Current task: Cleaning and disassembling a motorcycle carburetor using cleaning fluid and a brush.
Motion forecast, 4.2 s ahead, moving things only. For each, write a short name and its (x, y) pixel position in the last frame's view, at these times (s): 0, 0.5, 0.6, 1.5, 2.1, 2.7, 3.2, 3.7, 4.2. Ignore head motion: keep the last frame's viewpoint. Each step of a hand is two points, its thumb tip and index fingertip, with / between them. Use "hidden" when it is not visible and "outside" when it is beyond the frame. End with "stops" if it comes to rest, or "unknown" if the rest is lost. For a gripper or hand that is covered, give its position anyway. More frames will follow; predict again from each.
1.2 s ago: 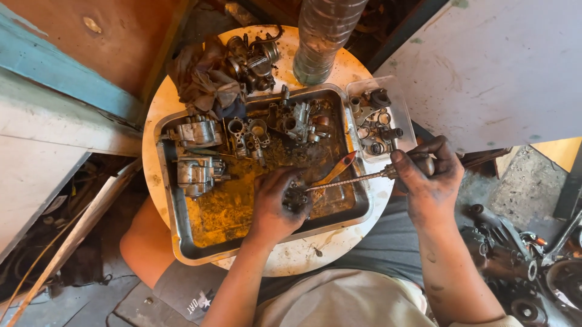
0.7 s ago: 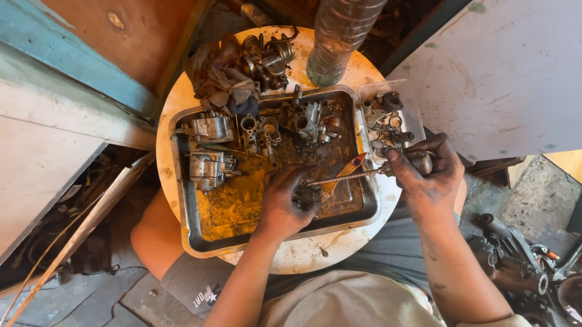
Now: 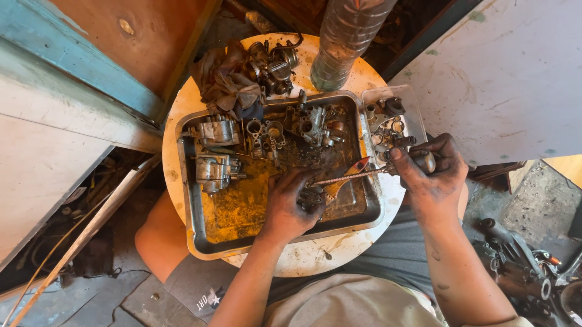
long screwdriver with greasy handle: (376, 172) (376, 173) (377, 174) (367, 171) (363, 166) (363, 160) (370, 155) (383, 156) (405, 172)
left hand: (321, 202)/(320, 172) (321, 202)/(319, 172) (320, 202)/(319, 172) (320, 203)/(317, 176) (322, 200)/(318, 173) (319, 203)/(318, 175) (321, 199)/(320, 174) (329, 219)/(302, 169) (327, 201)/(305, 172)
right hand: (397, 149)/(417, 153) (400, 149)/(419, 155) (401, 151)/(420, 156) (381, 151)/(389, 151) (385, 167)/(386, 139) (388, 168)/(407, 138) (380, 158)/(402, 136) (403, 146)/(441, 133) (441, 167)/(469, 162)

